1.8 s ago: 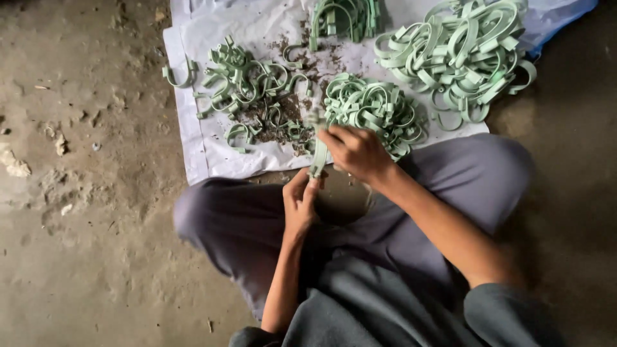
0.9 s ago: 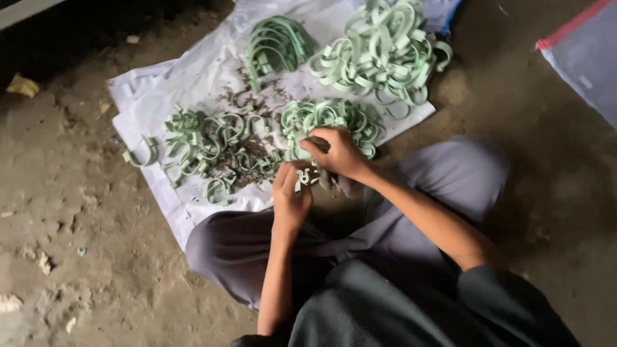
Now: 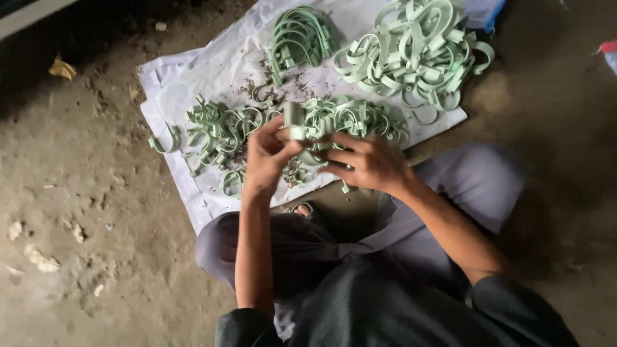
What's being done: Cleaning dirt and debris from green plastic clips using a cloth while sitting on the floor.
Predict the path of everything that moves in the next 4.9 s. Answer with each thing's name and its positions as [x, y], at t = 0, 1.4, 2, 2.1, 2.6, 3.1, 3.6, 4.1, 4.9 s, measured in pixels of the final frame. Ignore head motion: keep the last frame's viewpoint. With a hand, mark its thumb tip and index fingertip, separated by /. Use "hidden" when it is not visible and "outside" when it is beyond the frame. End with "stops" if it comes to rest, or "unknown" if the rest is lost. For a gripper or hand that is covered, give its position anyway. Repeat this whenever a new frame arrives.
brown cleaning cloth: [316, 154] [292, 161] [245, 138] [260, 132] [287, 118] [295, 126] [295, 128] [286, 122] [291, 148]
green plastic clip: [295, 121] [322, 164] [289, 136] [295, 138] hidden hidden hidden [394, 37] [431, 2]
left hand: [307, 147]/[298, 118] [290, 160]/[269, 147] [243, 164]/[228, 160] [257, 154]/[243, 150] [285, 124]/[258, 109] [295, 119]/[299, 119] [294, 125]/[299, 127] [282, 124]/[288, 135] [291, 158]/[285, 150]
right hand: [319, 166]/[320, 160] [337, 227]/[303, 201] [290, 160]/[292, 162] [298, 157]/[294, 150] [301, 128]/[302, 136] [305, 132]/[303, 137] [301, 131]/[300, 135] [399, 37]/[397, 54] [424, 14]/[416, 23]

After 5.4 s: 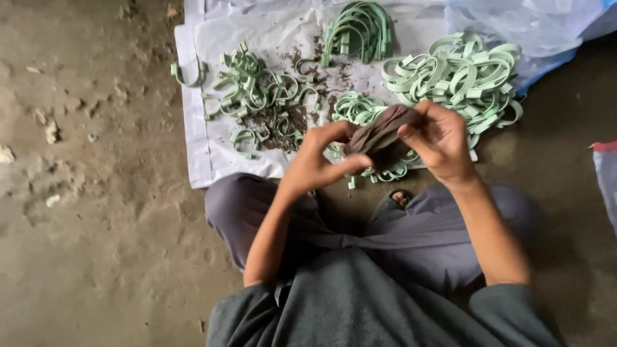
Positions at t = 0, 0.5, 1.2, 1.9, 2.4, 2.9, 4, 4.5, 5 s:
brown cleaning cloth: [383, 135] [354, 199] [380, 203] [367, 186] [384, 190] [368, 162] [385, 154] [381, 127] [373, 118]
left hand: [377, 168]/[356, 150] [340, 233]/[326, 169] [296, 200]/[271, 200] [370, 187]/[360, 172] [369, 159]/[366, 153] [372, 133]/[351, 115] [375, 151]/[357, 136] [363, 128]/[362, 127] [337, 122]/[337, 117]
right hand: [392, 130]/[401, 130] [400, 200]/[430, 183] [422, 161]/[399, 147] [384, 173]/[389, 153] [401, 176]/[401, 172] [395, 117]/[385, 123] [417, 106]/[407, 109] [411, 92]/[400, 92] [399, 84]/[404, 75]

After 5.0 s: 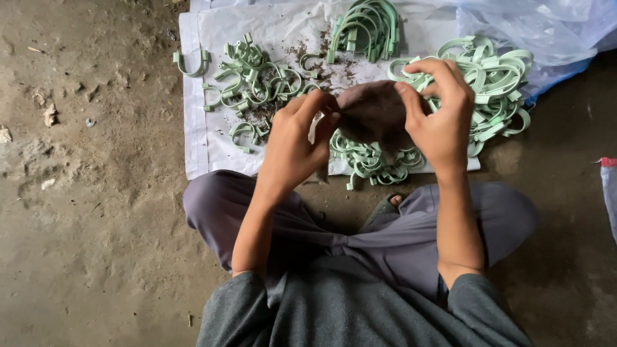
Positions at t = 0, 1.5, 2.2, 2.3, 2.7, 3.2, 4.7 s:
brown cleaning cloth: [371, 114] [375, 129] [382, 113] [380, 115] [396, 124] [389, 157] [350, 162]
green plastic clip: hidden hidden hidden hidden [216, 46] [254, 46] [345, 82]
left hand: [333, 116]/[333, 110] [252, 93]/[241, 94] [252, 80]/[249, 77] [253, 75]/[247, 75] [217, 36]/[212, 39] [260, 48]/[256, 49] [339, 131]/[333, 112]
right hand: [401, 80]/[407, 71] [427, 77]/[425, 63] [445, 74]/[440, 63] [447, 75]/[442, 62] [447, 83]/[444, 72] [386, 104]/[384, 91] [330, 119]/[334, 132]

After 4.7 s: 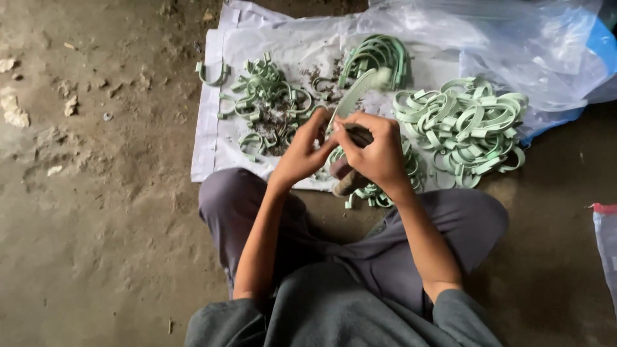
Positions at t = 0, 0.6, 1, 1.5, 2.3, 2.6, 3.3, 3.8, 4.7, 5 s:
brown cleaning cloth: [351, 164] [361, 155] [359, 161] [353, 157] [343, 173] [343, 164] [343, 175] [341, 189] [358, 171] [335, 186]
green plastic clip: [353, 94] [351, 107] [332, 104] [347, 103] [337, 105] [337, 109] [341, 121] [338, 121] [343, 129] [344, 133]
left hand: [343, 138]/[340, 120] [345, 143]/[347, 125] [335, 135]/[336, 128] [345, 142]/[345, 132] [333, 145]/[334, 132] [333, 148]/[334, 137] [330, 156]/[335, 152] [332, 154]/[335, 150] [332, 157]/[333, 162] [328, 157]/[330, 165]
right hand: [337, 123]/[339, 135] [345, 126]/[347, 136] [358, 129]/[362, 110] [345, 127]/[339, 122] [340, 134]/[339, 129] [337, 141]/[330, 131] [352, 142]/[335, 132] [342, 152]/[329, 145] [352, 141]/[339, 126] [346, 153]/[329, 141]

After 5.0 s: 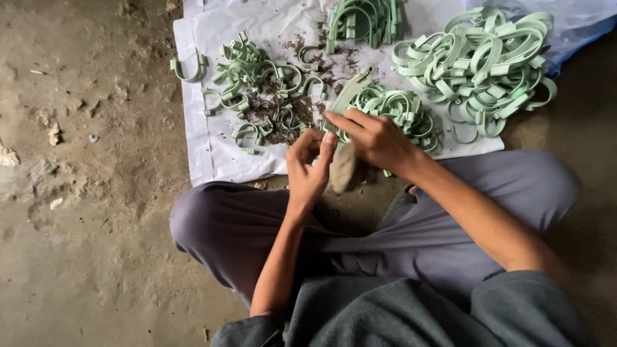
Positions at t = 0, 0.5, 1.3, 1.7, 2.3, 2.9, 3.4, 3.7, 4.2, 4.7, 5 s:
brown cleaning cloth: [345, 166] [347, 163] [355, 160] [404, 128] [368, 169] [379, 149] [370, 189] [356, 166] [372, 137] [360, 147] [403, 128]
green plastic clip: [343, 100] [345, 96] [343, 112] [348, 118] [359, 125] [350, 140] [339, 136] [335, 130] [338, 118] [335, 121] [350, 131]
left hand: [331, 134]/[334, 143] [329, 129]/[334, 138] [331, 146]/[341, 149] [338, 145]/[344, 145] [345, 155]/[352, 159] [351, 152]/[351, 155] [344, 140]/[342, 133] [345, 135]/[340, 129] [349, 139]/[337, 115] [341, 139]/[336, 134] [335, 143]/[342, 139]
right hand: [350, 124]/[328, 115] [339, 132]/[326, 116] [341, 157]/[334, 128] [359, 138]/[345, 140] [372, 141]/[348, 135] [376, 111]/[360, 103] [356, 130]/[342, 113] [353, 122]/[335, 107] [379, 110]/[367, 100] [359, 129]/[346, 122] [402, 87]/[389, 72]

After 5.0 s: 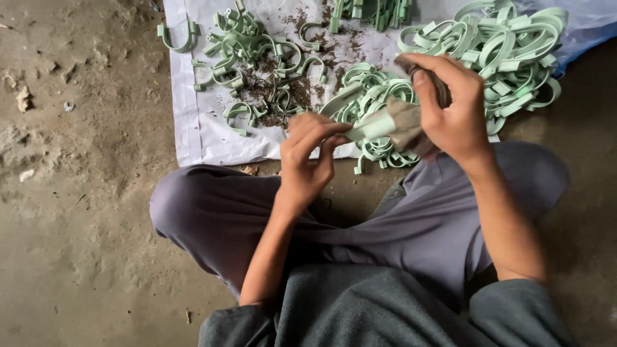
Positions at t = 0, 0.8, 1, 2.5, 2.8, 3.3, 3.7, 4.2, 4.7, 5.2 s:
brown cleaning cloth: [415, 120] [392, 129] [394, 132] [403, 149] [418, 156] [419, 151] [405, 148] [414, 146] [418, 134] [394, 143]
green plastic clip: [359, 120] [376, 122] [376, 120] [387, 123] [399, 124] [367, 116] [377, 131] [359, 120] [333, 118] [336, 111]
left hand: [341, 132]/[349, 129] [365, 166]/[376, 163] [371, 158]/[376, 172] [367, 157]/[377, 149] [374, 156]/[384, 149] [360, 155]/[369, 155] [370, 162]/[374, 162] [344, 148]/[354, 163] [317, 149]/[322, 158] [316, 135]/[326, 144]
right hand: [419, 75]/[406, 57] [390, 95]/[385, 86] [392, 90]/[387, 84] [399, 100]/[399, 103] [413, 103]/[410, 100] [426, 101]/[444, 75] [391, 116]/[391, 115] [428, 98]/[428, 87] [434, 92]/[431, 77] [393, 98]/[386, 99]

